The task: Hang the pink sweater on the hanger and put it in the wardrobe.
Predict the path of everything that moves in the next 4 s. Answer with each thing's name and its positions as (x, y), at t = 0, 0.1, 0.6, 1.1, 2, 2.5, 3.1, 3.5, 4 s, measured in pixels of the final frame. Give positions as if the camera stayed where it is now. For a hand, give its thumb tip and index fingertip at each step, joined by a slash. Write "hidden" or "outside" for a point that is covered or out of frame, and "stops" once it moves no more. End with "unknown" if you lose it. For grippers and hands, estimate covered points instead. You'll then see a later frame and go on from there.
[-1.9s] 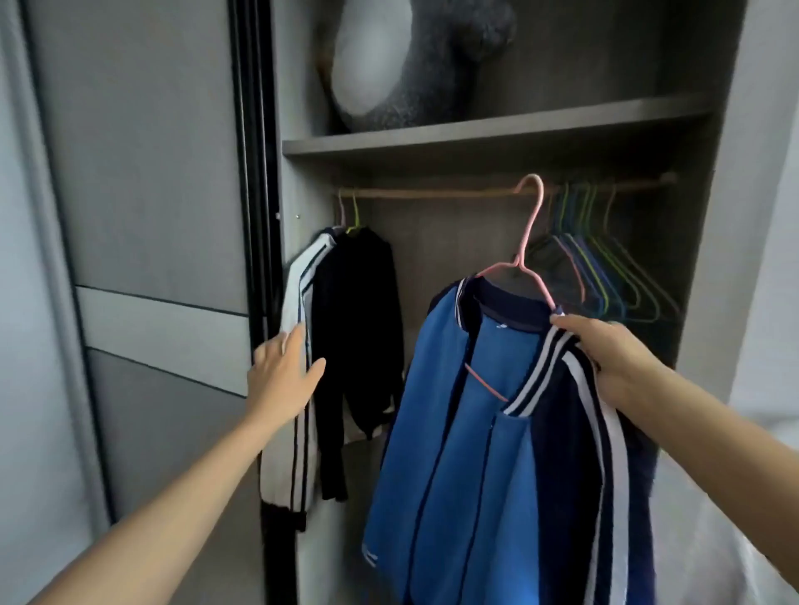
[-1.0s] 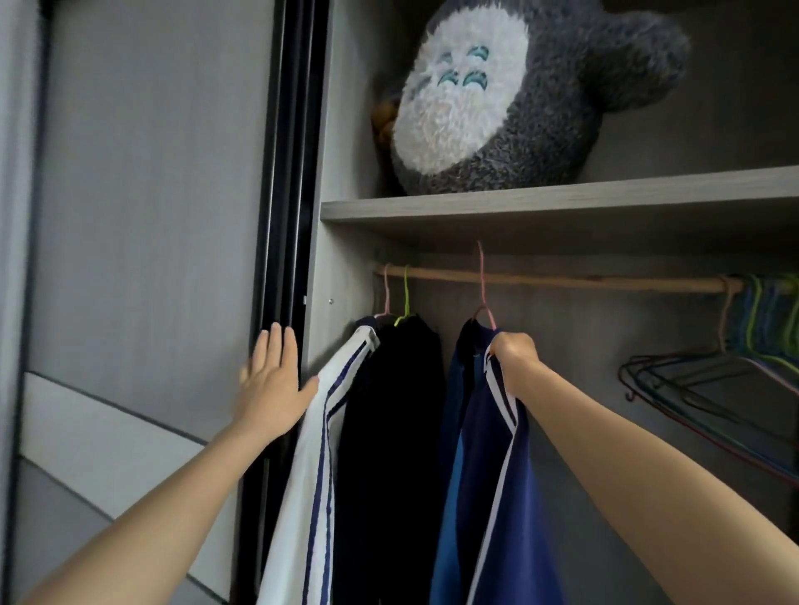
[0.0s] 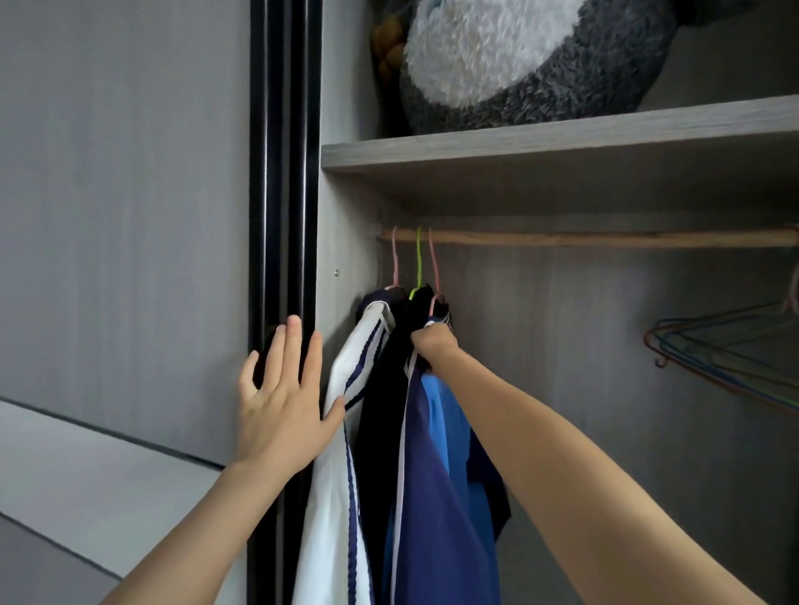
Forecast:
pink hanger: (755, 343) (755, 343) (755, 343) (796, 346) (738, 363) outside hidden hidden hidden
left hand: (335, 395)/(306, 338) (336, 393)/(306, 339) (491, 422)/(467, 385) (521, 488)/(505, 435) (606, 558)/(579, 477) outside unknown
right hand: (416, 339)/(411, 342) (415, 338)/(424, 346) (774, 341)/(794, 316) outside outside unknown

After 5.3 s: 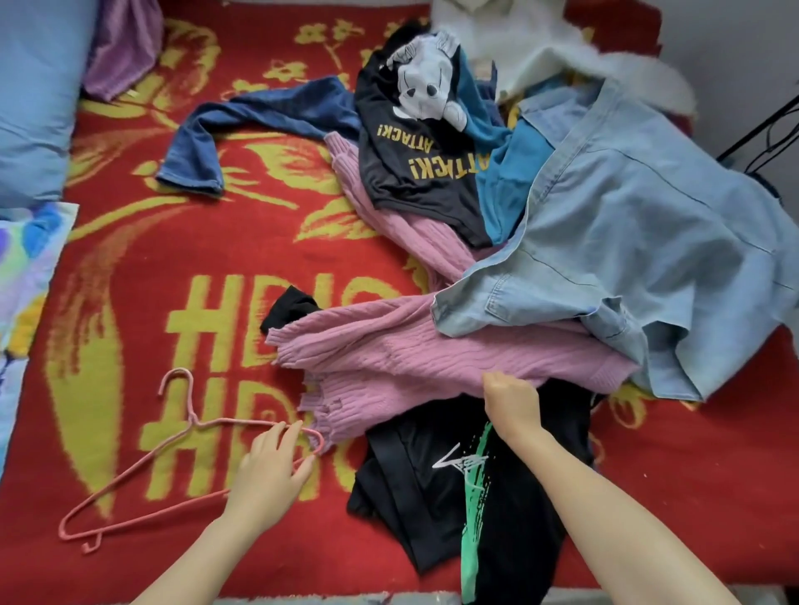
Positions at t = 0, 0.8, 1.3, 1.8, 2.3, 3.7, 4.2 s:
pink knit sweater: (431, 349) (345, 444) (356, 438) (372, 464) (283, 477) outside outside
left hand: (314, 445)/(299, 407) outside (315, 570)/(352, 476) (372, 492)/(363, 473) (146, 394)/(14, 328) unknown
right hand: (507, 430)/(495, 405) outside (399, 534)/(446, 493) (457, 570)/(478, 577) (425, 465)/(476, 489) unknown

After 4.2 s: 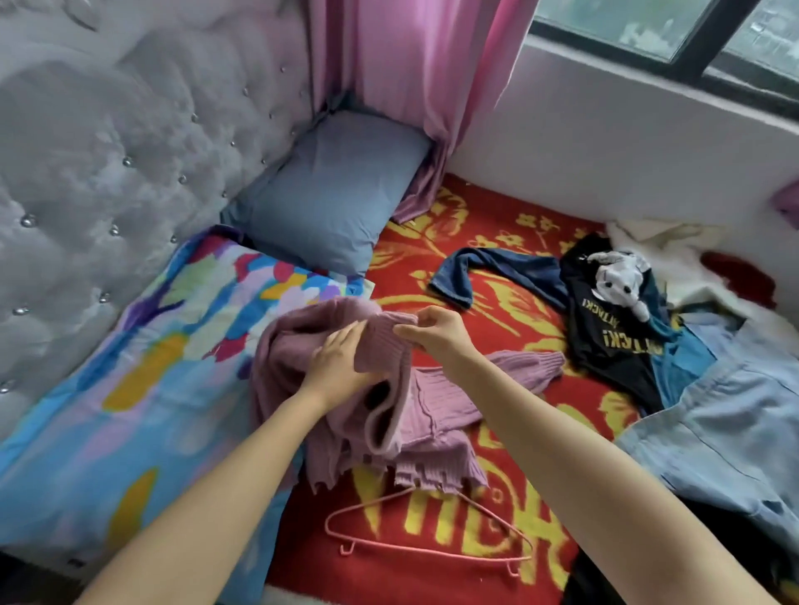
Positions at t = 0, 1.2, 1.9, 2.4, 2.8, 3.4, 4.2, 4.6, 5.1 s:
pink hanger: (428, 521) (428, 521) (428, 521) (427, 536) (479, 576) (735, 362) (653, 406) (659, 461) (689, 463)
pink knit sweater: (368, 399) (394, 409) (389, 412) (401, 420) (408, 425) (431, 451) (413, 475) (485, 530) (467, 435)
left hand: (394, 372)/(363, 320) (356, 365)/(328, 336) (379, 421)/(382, 412) (365, 431)/(364, 447) (364, 425)/(361, 443) (421, 330)/(395, 355) (457, 258)/(428, 242) (670, 394)/(611, 334) (432, 370)/(419, 348)
right hand: (394, 335)/(411, 328) (419, 336)/(415, 343) (456, 461)/(468, 461) (472, 521)/(479, 500) (533, 559)/(530, 570) outside/(755, 411) (653, 360)/(640, 385) (700, 363)/(675, 421) (772, 400)/(763, 438)

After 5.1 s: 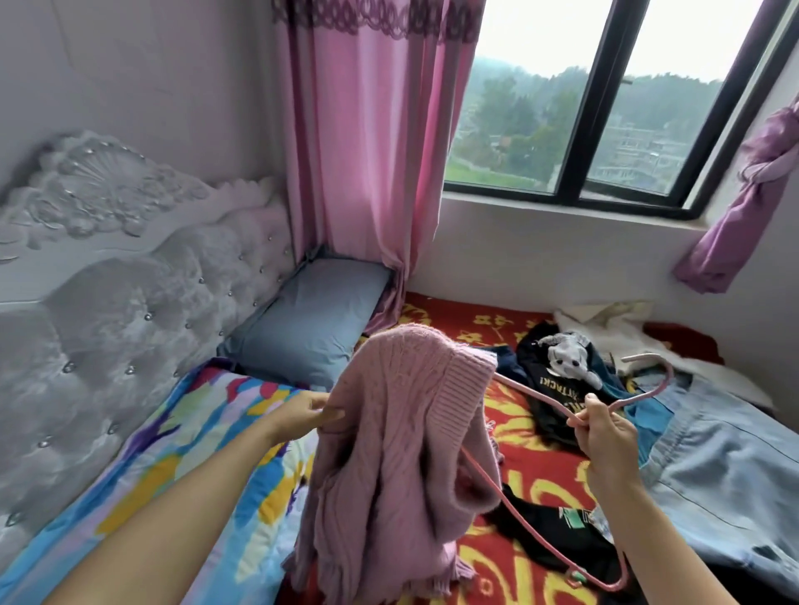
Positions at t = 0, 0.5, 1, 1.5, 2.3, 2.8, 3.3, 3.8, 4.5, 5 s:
pink hanger: (549, 455) (602, 442) (559, 409) (567, 355) (512, 377) (500, 359) (459, 332) (455, 278) (451, 269) (498, 238)
pink knit sweater: (393, 468) (420, 401) (417, 397) (420, 392) (393, 419) (386, 418) (397, 419) (378, 389) (421, 412) (457, 380)
left hand: (355, 414)/(355, 407) (398, 232)/(400, 241) (392, 231)/(392, 232) (383, 275)/(383, 266) (415, 308)/(392, 317) (449, 338)/(460, 291) (434, 325)/(399, 317) (413, 263)/(410, 243) (420, 288)/(424, 263) (322, 261)/(343, 244)
right hand: (587, 397)/(579, 421) (629, 377)/(617, 418) (570, 338)/(564, 383) (568, 304)/(565, 353) (517, 321)/(513, 368) (508, 287)/(503, 339) (580, 285)/(579, 294) (470, 398)/(464, 365) (501, 300)/(503, 291) (523, 262)/(547, 281)

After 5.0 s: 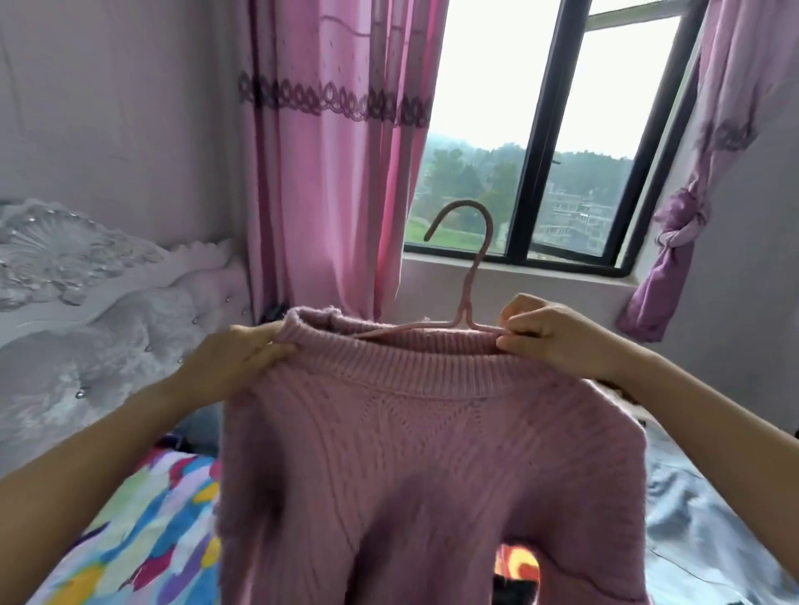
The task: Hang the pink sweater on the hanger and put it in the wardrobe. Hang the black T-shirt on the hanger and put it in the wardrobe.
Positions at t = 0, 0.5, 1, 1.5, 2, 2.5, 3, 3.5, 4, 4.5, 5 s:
pink hanger: (464, 327) (437, 339) outside hidden hidden hidden hidden hidden hidden hidden hidden
pink knit sweater: (431, 468) (403, 496) outside hidden hidden hidden hidden hidden hidden hidden hidden
left hand: (289, 348)/(310, 325) (296, 374)/(304, 367) unknown
right hand: (487, 342)/(511, 360) (461, 346)/(481, 366) outside unknown

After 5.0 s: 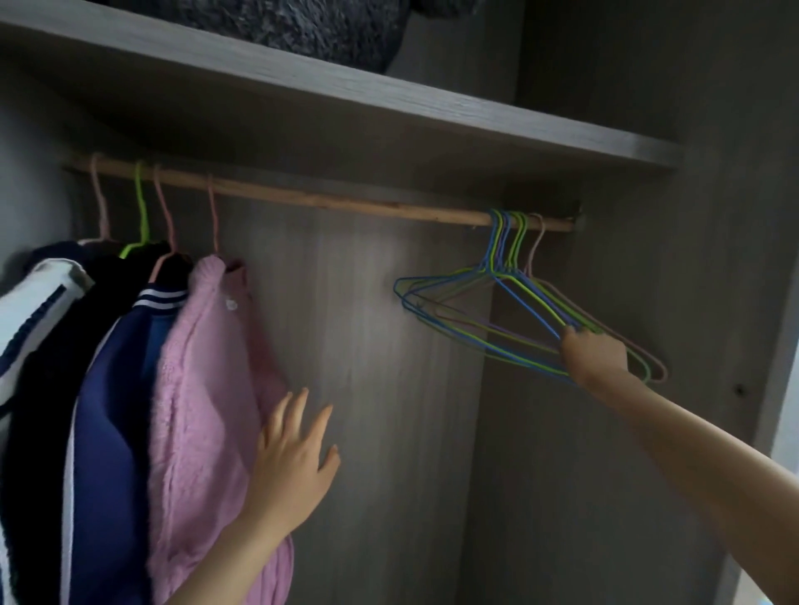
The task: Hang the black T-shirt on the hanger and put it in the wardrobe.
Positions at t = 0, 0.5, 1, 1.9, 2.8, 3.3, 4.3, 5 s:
blue hanger: (493, 312) (490, 314) (491, 307) (630, 555) hidden outside outside outside
left hand: (331, 443)/(323, 417) (316, 455)/(307, 428) (314, 458)/(302, 430) outside/(503, 525) outside outside outside unknown
right hand: (577, 343)/(572, 329) (561, 356)/(572, 341) (586, 338)/(582, 324) outside unknown

